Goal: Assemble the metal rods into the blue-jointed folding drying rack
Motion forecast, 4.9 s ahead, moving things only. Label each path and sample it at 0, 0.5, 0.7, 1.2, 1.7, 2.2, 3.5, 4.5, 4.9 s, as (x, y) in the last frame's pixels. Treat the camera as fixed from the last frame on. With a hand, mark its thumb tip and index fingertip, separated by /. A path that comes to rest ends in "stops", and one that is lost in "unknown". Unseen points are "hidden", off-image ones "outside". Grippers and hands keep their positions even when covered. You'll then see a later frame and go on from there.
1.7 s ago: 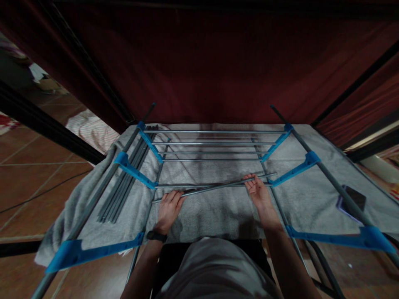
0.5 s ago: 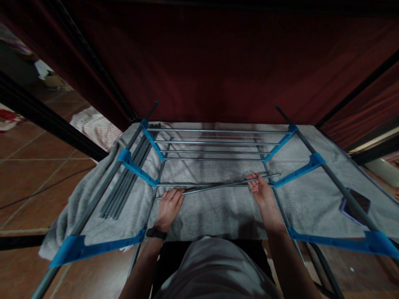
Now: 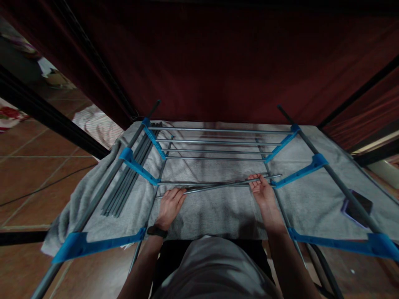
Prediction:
grey metal rod: (218, 185) (217, 185) (216, 186) (215, 187) (215, 189) (216, 189) (227, 179) (220, 177) (221, 176)
left hand: (185, 195)/(187, 192) (186, 195)/(188, 192) (185, 195)/(188, 192) (185, 196)/(186, 192) (183, 196)/(184, 194) (183, 196)/(184, 194) (186, 190)/(187, 187) (175, 187)/(178, 182) (173, 184)/(177, 179)
right hand: (259, 176)/(260, 176) (257, 176)/(259, 176) (257, 177)/(258, 177) (256, 179)/(258, 181) (256, 182)/(257, 183) (257, 183)/(259, 182) (278, 170)/(280, 172) (284, 167)/(283, 167) (284, 167)/(284, 167)

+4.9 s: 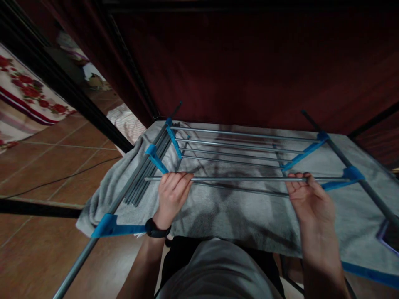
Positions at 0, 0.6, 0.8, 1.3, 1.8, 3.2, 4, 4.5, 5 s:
grey metal rod: (237, 179) (239, 171) (239, 168) (239, 166) stops
left hand: (190, 182)/(193, 177) (192, 171)/(195, 166) (193, 168)/(196, 163) (193, 163)/(197, 158) (195, 163)/(198, 158) (194, 164)/(198, 161) (200, 156)/(203, 146) (230, 89)/(229, 92) (155, 122)/(151, 130)
right hand: (307, 177)/(307, 177) (308, 174)/(308, 174) (308, 174)/(313, 172) (309, 172)/(310, 172) (308, 173)/(313, 171) (307, 172)/(305, 173) (268, 188)/(264, 183) (250, 177)/(243, 167) (233, 171)/(230, 163)

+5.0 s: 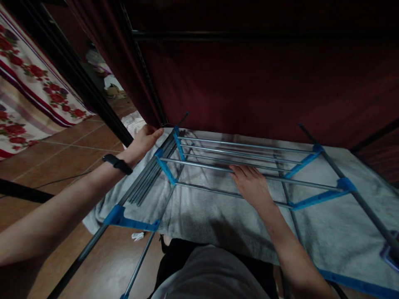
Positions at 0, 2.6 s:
left hand: (165, 129)/(161, 135) (182, 125)/(182, 133)
right hand: (232, 176)/(230, 169) (234, 147)/(234, 146)

